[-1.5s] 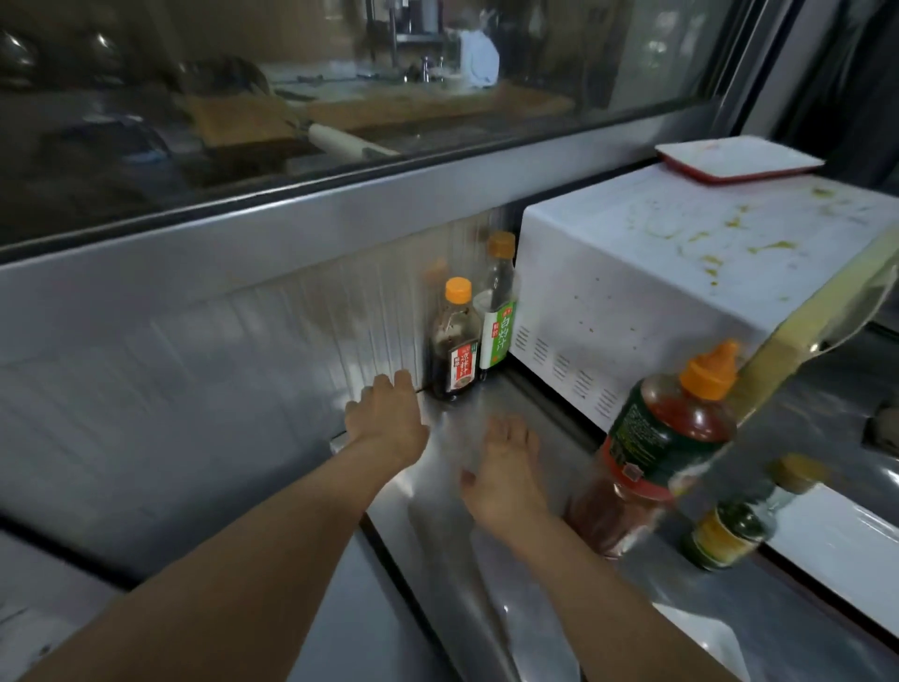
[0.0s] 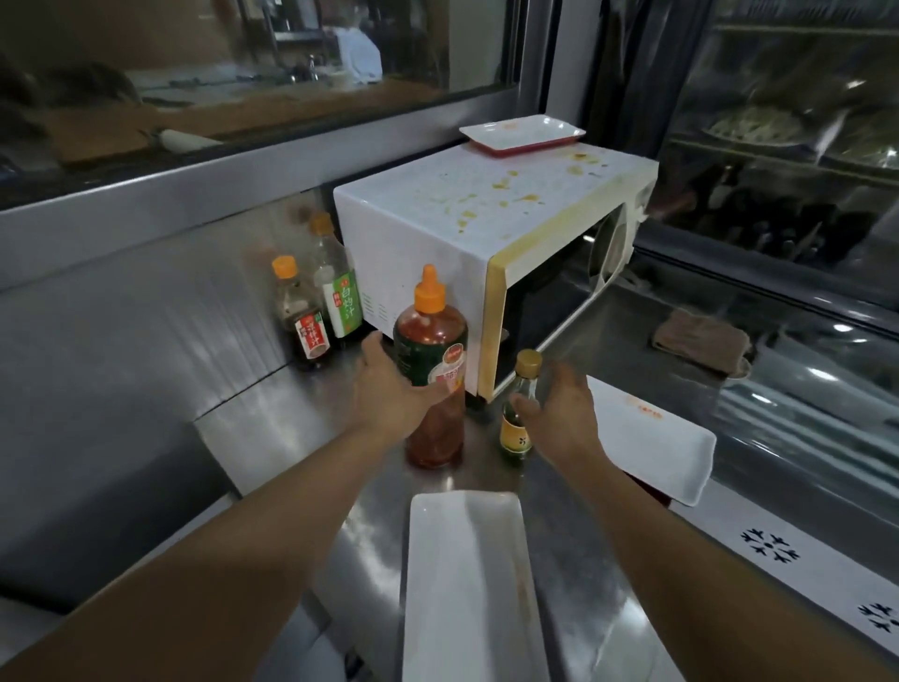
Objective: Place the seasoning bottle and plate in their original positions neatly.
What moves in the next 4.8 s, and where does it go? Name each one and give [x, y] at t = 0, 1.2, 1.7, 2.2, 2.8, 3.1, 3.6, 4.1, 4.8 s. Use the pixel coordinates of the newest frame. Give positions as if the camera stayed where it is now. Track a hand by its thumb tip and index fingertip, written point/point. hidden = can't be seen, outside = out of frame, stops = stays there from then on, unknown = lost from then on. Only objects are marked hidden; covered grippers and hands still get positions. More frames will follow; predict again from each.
large red ketchup bottle with orange nozzle: [433, 373] [184, 384] [124, 378] [120, 362] [136, 354] [165, 336] [197, 337] [203, 336] [207, 349]
small green bottle with yellow label: [520, 412] [347, 380] [261, 353] [250, 345] [265, 336] stops
left hand: [457, 383]/[388, 332] [222, 366]/[142, 344] [158, 367]/[92, 343] [160, 359]/[86, 334] [173, 356]/[108, 329] [198, 337]/[141, 309] [231, 350]/[169, 322] [252, 380]/[186, 363] [311, 452]/[265, 414]
right hand: [515, 390]/[544, 365] [342, 340]/[359, 343] [252, 318]/[270, 316] [241, 319]/[264, 320] [276, 365]/[298, 358] [284, 380]/[302, 357] [311, 391]/[323, 360] [314, 405]/[325, 364] [364, 445]/[374, 375]

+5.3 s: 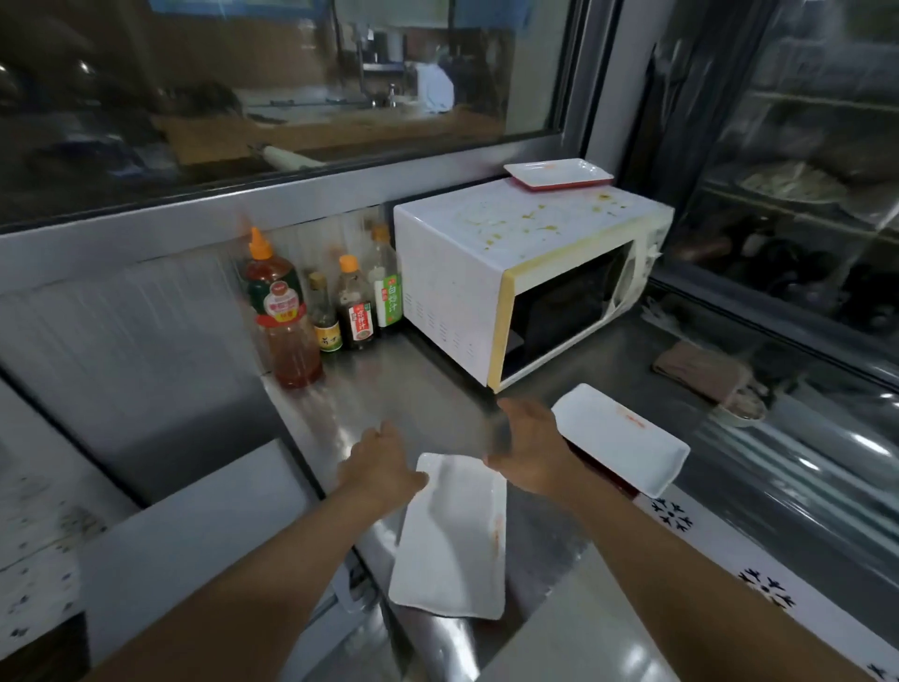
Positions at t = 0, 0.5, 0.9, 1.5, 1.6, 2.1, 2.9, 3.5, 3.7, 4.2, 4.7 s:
white rectangular plate with red underside: [621, 437] [621, 437] [621, 437] [605, 448] [604, 454] [548, 457] [469, 514] [455, 523] [456, 524] [493, 512] [493, 512]
left hand: [427, 470]/[392, 426] [508, 483]/[477, 435] [575, 435]/[540, 406] [567, 430]/[542, 405] [558, 435]/[535, 414] [480, 483]/[479, 482] [454, 610]/[443, 626] [445, 628]/[432, 635] [445, 630]/[430, 638] [459, 538]/[421, 556] [519, 309]/[493, 306]
right hand: [484, 450]/[499, 402] [612, 473]/[643, 424] [665, 444]/[681, 413] [675, 447]/[668, 440] [674, 447]/[665, 441] [602, 408]/[599, 408] [452, 436]/[445, 436] [432, 453]/[427, 452] [436, 452]/[427, 453] [470, 426]/[440, 399] [553, 259]/[533, 234]

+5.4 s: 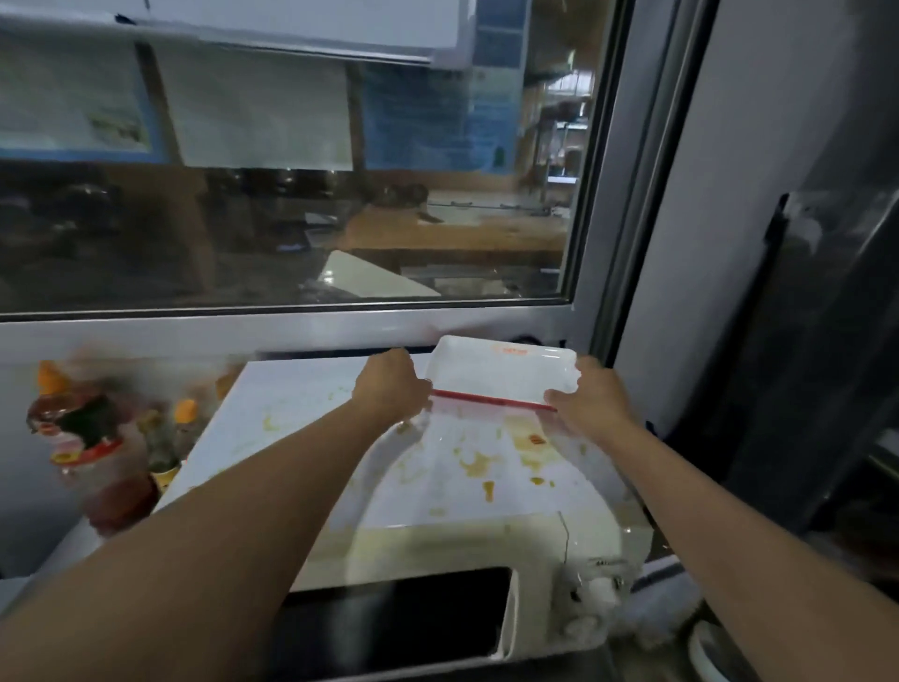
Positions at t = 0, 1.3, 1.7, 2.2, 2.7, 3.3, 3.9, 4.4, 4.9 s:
white rectangular plate with red underside: [501, 373] [199, 430] outside outside outside outside outside outside [80, 582]
left hand: [427, 380]/[416, 380] outside outside outside outside outside outside outside outside
right hand: [546, 392]/[575, 368] [294, 440]/[294, 422] [9, 639]/[30, 592] outside outside outside outside [92, 646]/[103, 631] [140, 570]/[151, 556]

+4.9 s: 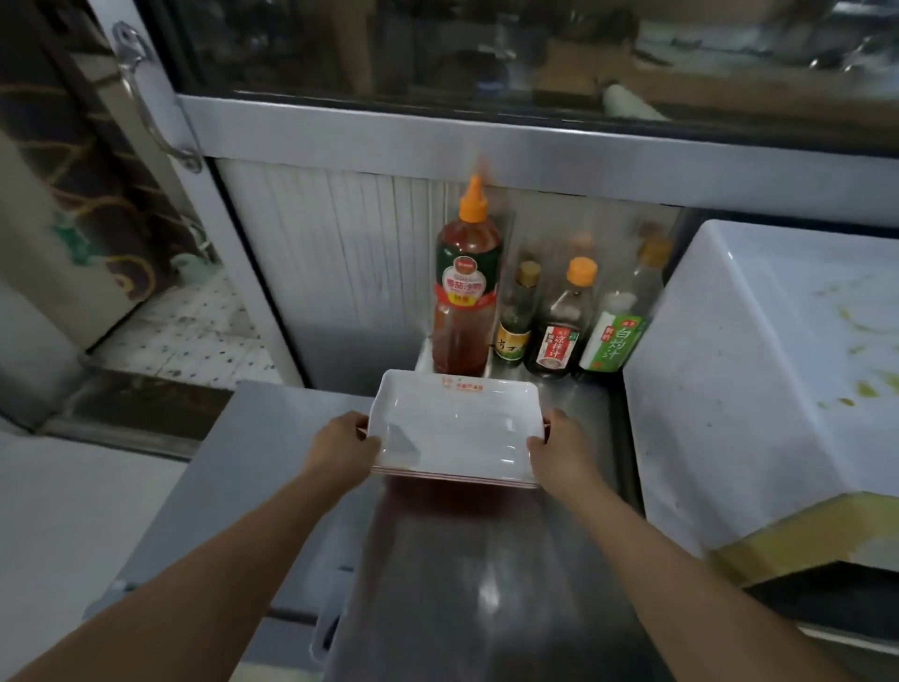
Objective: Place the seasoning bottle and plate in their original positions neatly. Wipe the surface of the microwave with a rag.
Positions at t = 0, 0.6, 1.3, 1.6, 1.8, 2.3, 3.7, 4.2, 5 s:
left hand: [370, 436]/[372, 426] [387, 417]/[390, 406] [401, 429]/[386, 388] [423, 469]/[417, 403] [460, 546]/[446, 457] outside outside outside outside
right hand: [536, 437]/[533, 422] [535, 426]/[536, 414] [521, 463]/[539, 425] [555, 524]/[567, 452] [615, 615]/[608, 514] outside outside outside outside

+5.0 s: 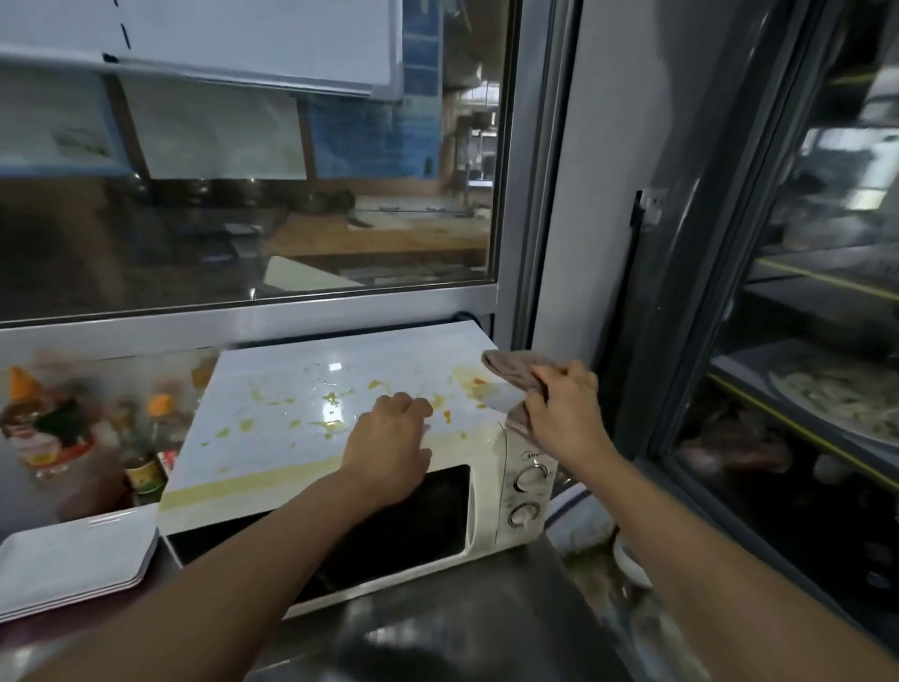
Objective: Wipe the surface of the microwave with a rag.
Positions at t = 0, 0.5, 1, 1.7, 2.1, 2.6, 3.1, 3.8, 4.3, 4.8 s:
brown rag: [523, 387] [494, 412] [432, 429] [411, 367] [343, 398] [312, 378] [265, 383] [270, 474] [398, 434] [461, 415]
left hand: [428, 437]/[429, 399] [409, 402]/[402, 381] [376, 391]/[370, 370] [340, 392]/[329, 369] [278, 407]/[266, 390] [241, 427]/[226, 406] [220, 461]/[204, 420] [155, 495]/[158, 443] [226, 477]/[243, 448] [333, 444]/[341, 417]
right hand: [533, 386]/[527, 369] [478, 396]/[477, 366] [420, 415]/[394, 388] [392, 353]/[385, 335] [321, 387]/[306, 364] [281, 368]/[275, 349] [219, 384]/[211, 368] [179, 494]/[174, 450] [320, 437]/[334, 399] [411, 405]/[421, 373]

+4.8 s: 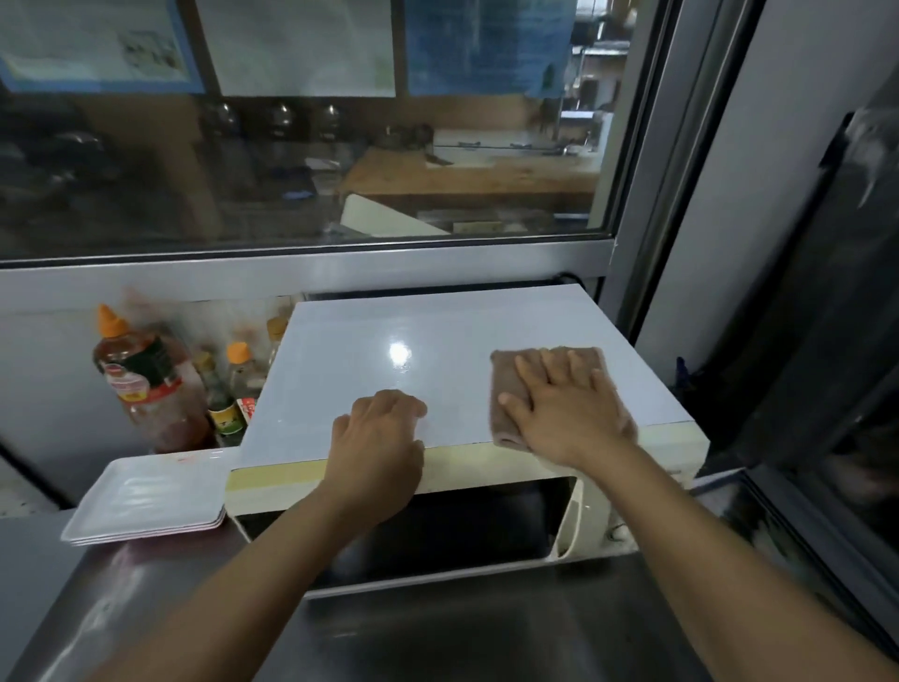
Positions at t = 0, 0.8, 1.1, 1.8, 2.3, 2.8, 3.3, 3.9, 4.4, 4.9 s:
brown rag: [555, 398] [582, 412] [575, 415] [584, 389] [627, 372] [598, 334] [568, 317] [610, 361] [567, 315] [592, 339]
left hand: [413, 431]/[423, 397] [449, 427]/[447, 396] [483, 426]/[483, 389] [525, 371]/[511, 338] [580, 356]/[566, 360] [576, 338]/[563, 325] [519, 325]/[513, 306] [518, 327]/[512, 308] [517, 327]/[511, 309] [523, 336]/[516, 317]
right hand: [506, 391]/[518, 349] [599, 373]/[615, 364] [598, 390]/[612, 382] [609, 340]/[642, 276] [654, 358]/[656, 353] [606, 279]/[614, 277] [568, 292]/[581, 286] [601, 338]/[598, 319] [569, 297]/[569, 287] [590, 316]/[590, 312]

